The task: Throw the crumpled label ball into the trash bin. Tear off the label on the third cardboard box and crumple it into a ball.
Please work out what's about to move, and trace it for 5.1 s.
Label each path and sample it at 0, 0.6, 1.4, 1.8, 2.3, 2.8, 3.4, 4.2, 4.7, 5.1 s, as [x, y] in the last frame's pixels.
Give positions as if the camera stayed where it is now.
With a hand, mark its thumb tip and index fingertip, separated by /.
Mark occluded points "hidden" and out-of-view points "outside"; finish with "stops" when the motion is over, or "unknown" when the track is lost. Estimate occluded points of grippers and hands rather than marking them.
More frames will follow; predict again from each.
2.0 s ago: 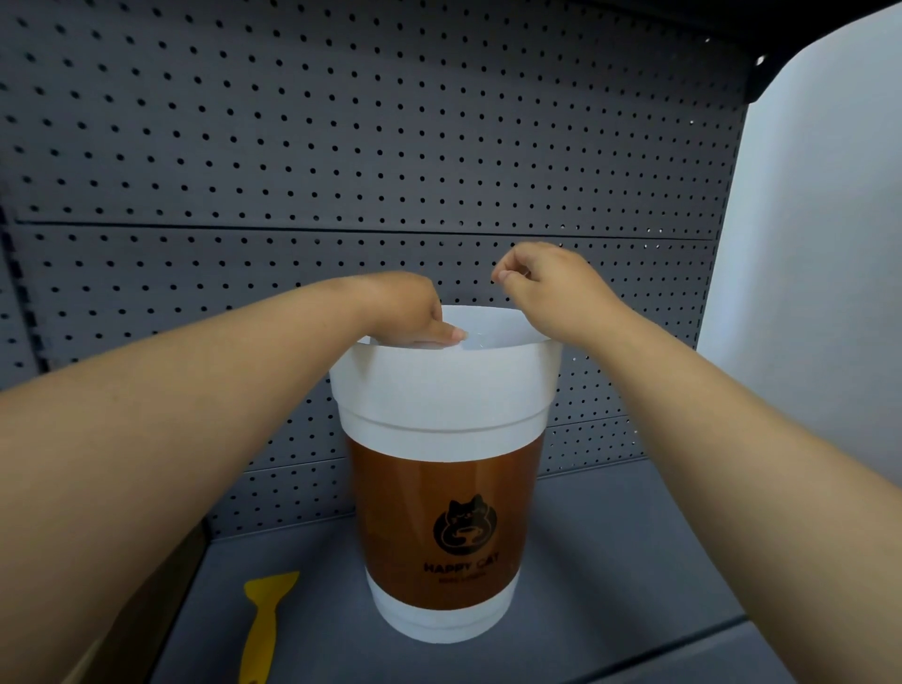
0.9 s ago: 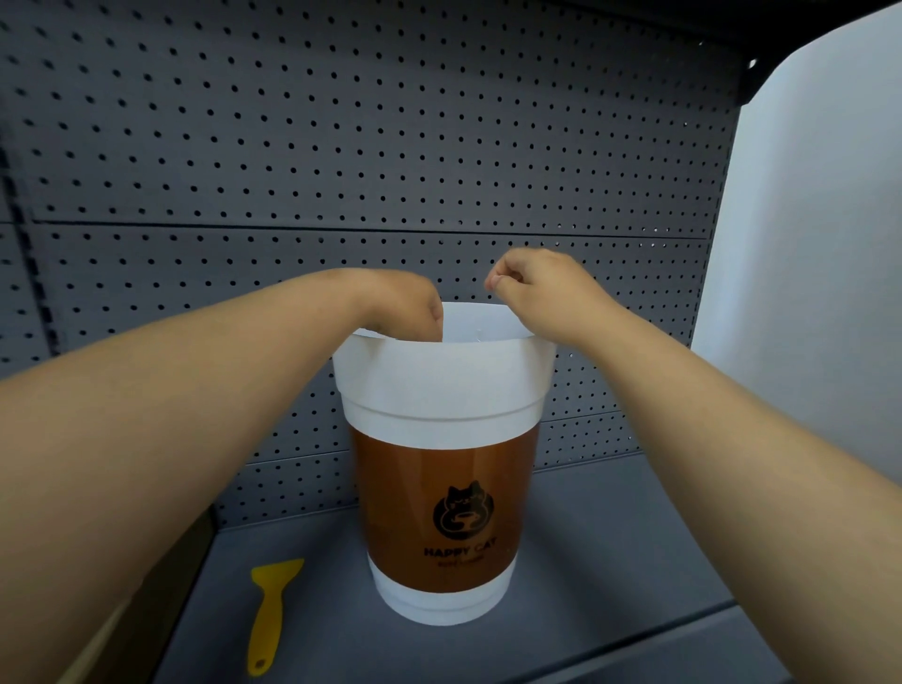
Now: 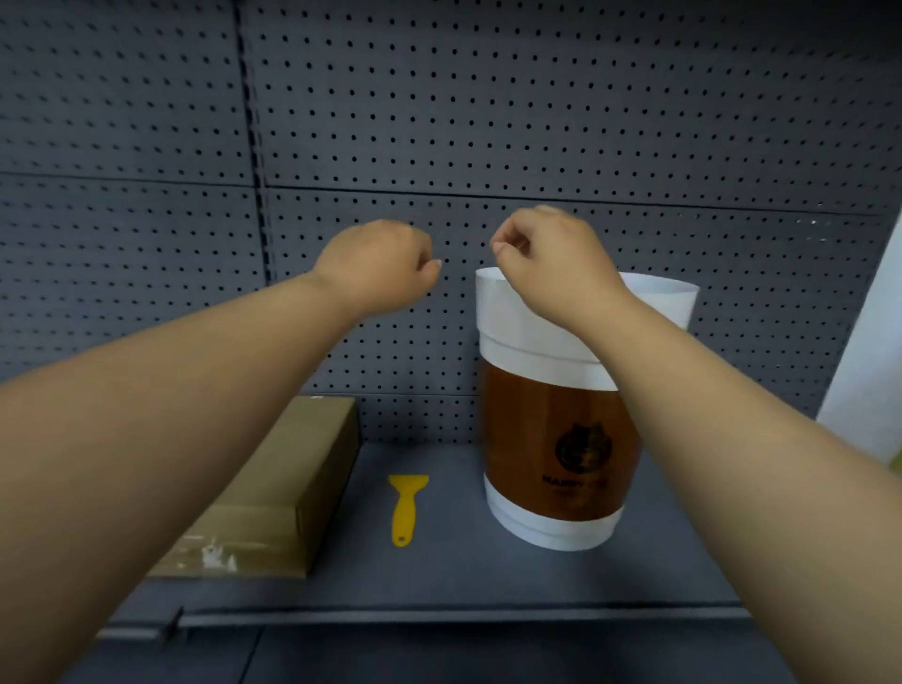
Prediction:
white shipping label: hidden [147, 459] [147, 459] [147, 459] [149, 459] [127, 457] [101, 452] [124, 461] [97, 460] [156, 381]
left hand: [436, 253]/[412, 273] [179, 331]/[158, 346] [127, 441]/[140, 441] [131, 445]/[156, 437] [127, 448]/[150, 443] [126, 453]/[139, 453] [126, 452]/[138, 453] [126, 448]/[135, 454] [126, 448]/[136, 453] [132, 448]/[146, 449]
right hand: [501, 236]/[492, 244] [244, 328]/[246, 335] [244, 417]/[249, 432] [251, 414]/[246, 425] [236, 416]/[250, 419] [219, 413]/[217, 426] [216, 405]/[204, 417] [163, 427]/[177, 431] [163, 415]/[163, 429] [262, 334]/[274, 346]

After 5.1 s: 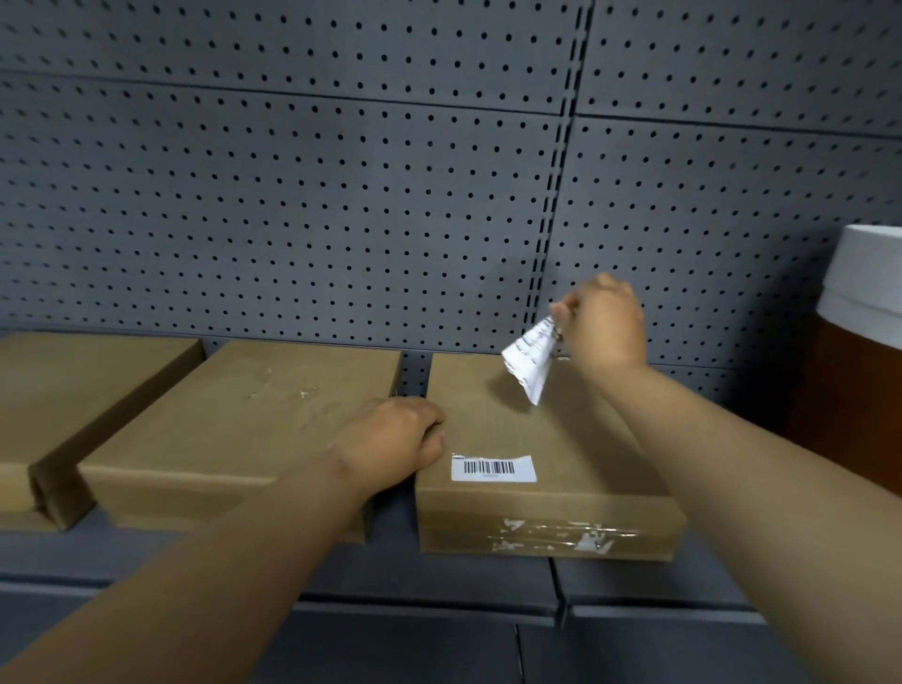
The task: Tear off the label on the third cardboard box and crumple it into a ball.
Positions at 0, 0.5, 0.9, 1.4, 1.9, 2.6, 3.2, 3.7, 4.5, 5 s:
white shipping label: [531, 358] [477, 340] [481, 321] [428, 342] [456, 471] hidden hidden [480, 481] [618, 404] [500, 425]
left hand: [440, 422]/[437, 421] [445, 312]/[432, 274] [490, 328]/[472, 286] [457, 325]/[418, 342] [434, 402]/[410, 413] [440, 440]/[424, 440] [439, 442]/[426, 438] [439, 443]/[433, 435] [440, 435]/[425, 434] [525, 444]/[506, 361]
right hand: [560, 300]/[566, 313] [523, 289]/[523, 334] [519, 294]/[473, 320] [506, 327]/[486, 355] [451, 472]/[459, 472] [466, 459]/[461, 469] [466, 462]/[462, 465] [464, 449]/[486, 470] [611, 396]/[618, 411] [499, 398]/[504, 395]

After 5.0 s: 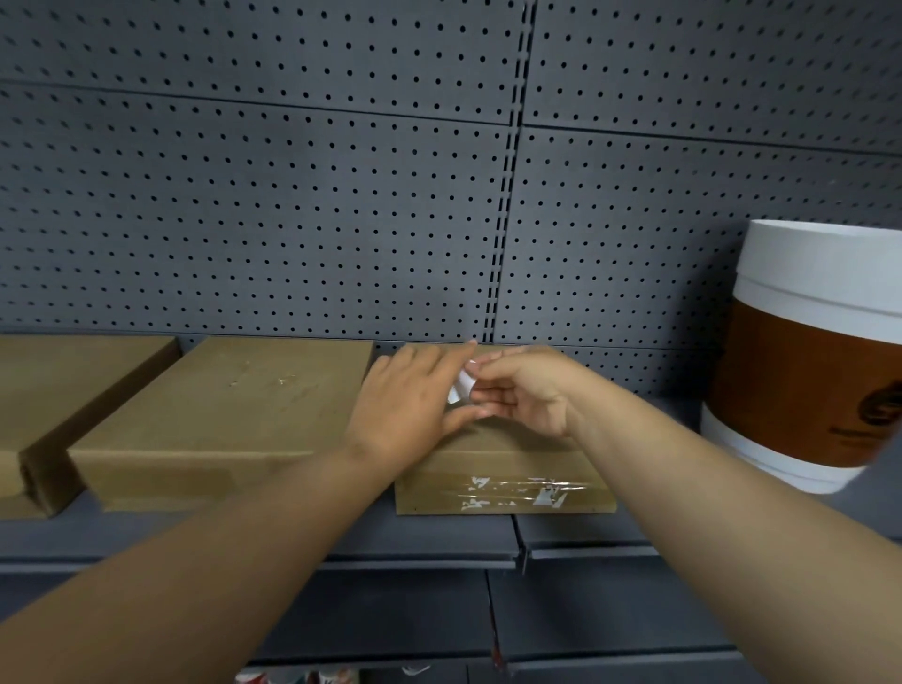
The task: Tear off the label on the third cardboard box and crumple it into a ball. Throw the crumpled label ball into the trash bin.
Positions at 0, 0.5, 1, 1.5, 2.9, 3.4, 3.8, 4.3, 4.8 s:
white shipping label: [461, 386] [425, 389] [383, 382] [391, 364] hidden hidden hidden [384, 358] [444, 357]
left hand: [487, 409]/[469, 339] [428, 377]/[413, 370] [415, 395]/[368, 364] [399, 354]/[376, 354] [387, 342]/[371, 346] [392, 357]/[377, 351] [399, 366]/[383, 369] [405, 374]/[392, 373] [456, 357]/[452, 324]
right hand: [463, 372]/[467, 367] [471, 391]/[476, 394] [477, 404]/[478, 408] [441, 423]/[445, 430] [422, 384]/[424, 391] [409, 398]/[410, 402] [492, 400]/[491, 405] [487, 422]/[487, 428] [578, 406]/[577, 409]

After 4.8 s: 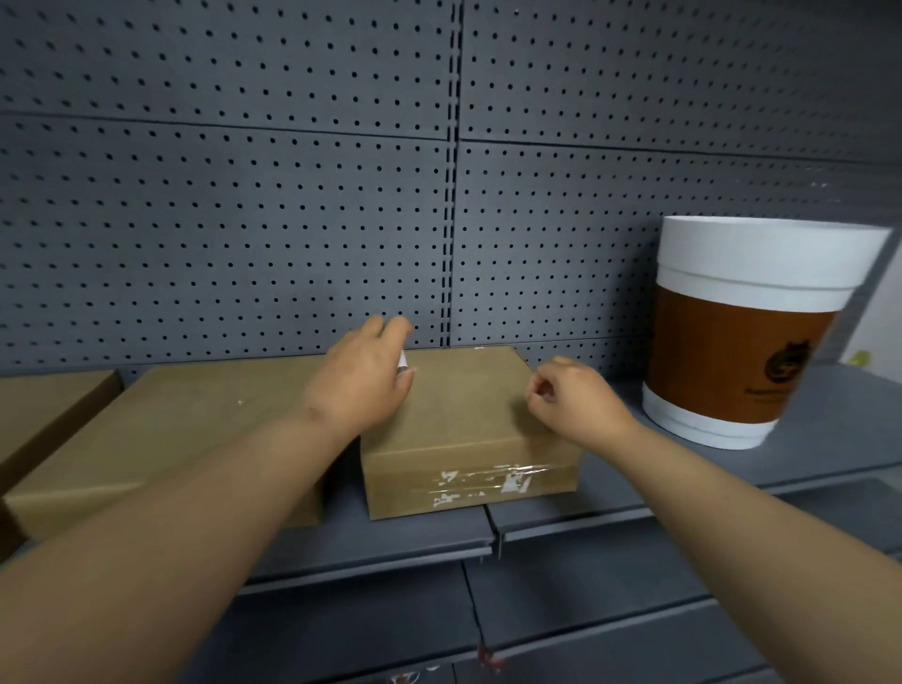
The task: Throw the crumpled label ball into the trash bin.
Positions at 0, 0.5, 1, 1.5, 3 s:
white shipping label: [402, 361] [636, 218] [704, 213] [762, 208] hidden
left hand: [413, 359]/[406, 329] [635, 217]/[623, 221] [750, 175]/[743, 181] [764, 208]/[760, 210] [718, 252]/[698, 265]
right hand: [530, 394]/[530, 397] [711, 243]/[714, 250] [843, 183]/[842, 192] [828, 187]/[822, 196] [810, 193]/[805, 204]

